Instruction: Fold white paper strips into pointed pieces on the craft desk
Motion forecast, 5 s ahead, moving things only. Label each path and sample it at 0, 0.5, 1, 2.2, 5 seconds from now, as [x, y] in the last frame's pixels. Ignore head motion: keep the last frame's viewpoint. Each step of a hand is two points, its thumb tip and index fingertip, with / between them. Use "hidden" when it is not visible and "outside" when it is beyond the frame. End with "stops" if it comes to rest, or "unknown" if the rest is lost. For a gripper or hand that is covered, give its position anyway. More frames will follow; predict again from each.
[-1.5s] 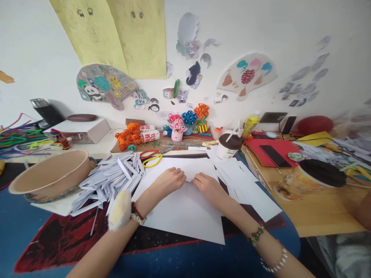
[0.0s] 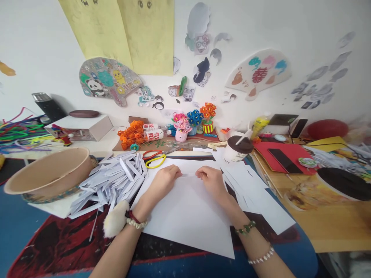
large white paper sheet: [188, 202] [188, 202] [188, 202] [188, 202] [215, 216]
left hand: [179, 174]/[179, 178] [180, 178]/[182, 181] [177, 176]/[180, 178] [139, 179]/[143, 176] [176, 230]/[192, 235]
right hand: [202, 174]/[197, 179] [195, 177]/[192, 181] [198, 176]/[193, 176] [250, 187]/[252, 178] [234, 183]/[224, 171]

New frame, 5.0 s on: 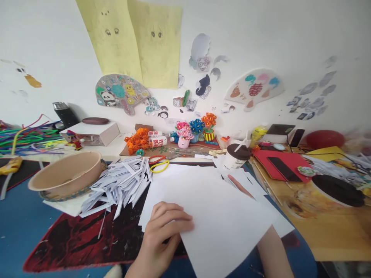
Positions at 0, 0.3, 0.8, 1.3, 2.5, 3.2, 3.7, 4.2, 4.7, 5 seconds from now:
large white paper sheet: [216, 216] [204, 215] [202, 212] [205, 207] [214, 206] [200, 197] [200, 196] [197, 194] stops
left hand: [180, 225]/[195, 229] [183, 245]/[186, 247] [188, 268]/[196, 250] [196, 239]/[197, 241] [209, 205]/[208, 212] [205, 233]/[215, 215] [197, 217]/[207, 203] [191, 211]/[202, 198] [194, 209]/[200, 198] [190, 211]/[200, 199]
right hand: [233, 186]/[225, 176] [233, 195]/[226, 184] [231, 197]/[224, 188] [262, 190]/[229, 182] [241, 199]/[244, 187] [215, 189]/[224, 181] [209, 204]/[205, 189] [213, 200]/[208, 186] [213, 200]/[210, 189] [215, 200]/[211, 188]

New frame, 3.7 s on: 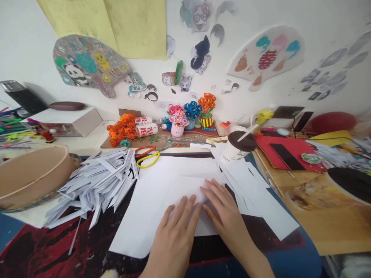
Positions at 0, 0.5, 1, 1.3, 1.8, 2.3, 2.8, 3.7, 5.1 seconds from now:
large white paper sheet: [194, 197] [191, 193] [190, 193] [189, 193] [193, 198] [190, 206] [183, 199] [183, 187] [180, 189]
left hand: [189, 224]/[202, 207] [183, 216]/[196, 199] [186, 213]/[194, 198] [182, 215]/[194, 199] [191, 229]/[201, 205] [143, 223]/[150, 204] [142, 189]/[157, 180] [160, 208]/[179, 198] [156, 202]/[162, 190]
right hand: [205, 206]/[199, 189] [209, 201]/[204, 184] [210, 200]/[206, 186] [212, 199]/[207, 186] [211, 190]/[230, 175] [193, 158]/[196, 133] [162, 176]/[144, 163] [211, 189]/[203, 177] [203, 199]/[193, 191]

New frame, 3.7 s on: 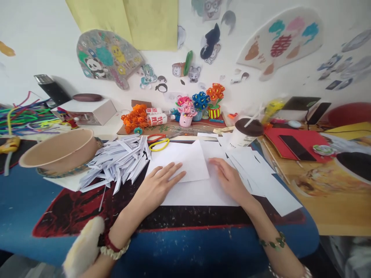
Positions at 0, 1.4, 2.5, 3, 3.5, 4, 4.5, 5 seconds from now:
large white paper sheet: [190, 166] [187, 168] [187, 172] stops
left hand: [169, 182]/[186, 174] [166, 176]/[171, 168] [160, 182]/[161, 177] [157, 184]/[153, 182] [153, 186]/[150, 182] [152, 186]/[146, 182] stops
right hand: [216, 168]/[208, 159] [208, 178]/[199, 171] [209, 178]/[201, 174] stops

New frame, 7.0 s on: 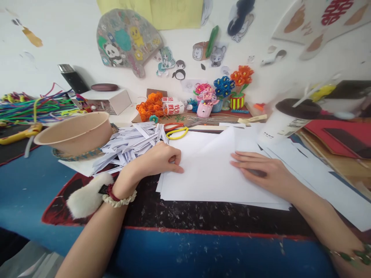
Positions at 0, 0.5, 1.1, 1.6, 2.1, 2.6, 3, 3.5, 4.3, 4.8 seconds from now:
left hand: [183, 172]/[174, 167] [186, 166]/[194, 166] [191, 177]/[200, 174] [183, 186]/[196, 174] [177, 187]/[199, 176] [151, 185]/[175, 171] [148, 183]/[175, 175] [170, 185]/[180, 174] stops
right hand: [244, 170]/[230, 165] [242, 169]/[230, 163] [241, 169]/[230, 166] [237, 166]/[231, 174] [202, 167]/[217, 159] stops

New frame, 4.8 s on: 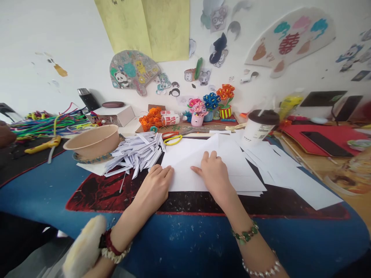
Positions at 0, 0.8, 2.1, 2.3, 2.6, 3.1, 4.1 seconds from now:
left hand: [163, 181]/[175, 174] [164, 177]/[177, 165] [164, 187]/[180, 167] [163, 176]/[174, 171] [177, 163]/[175, 167] [184, 166]/[180, 170] [196, 153]/[195, 154]

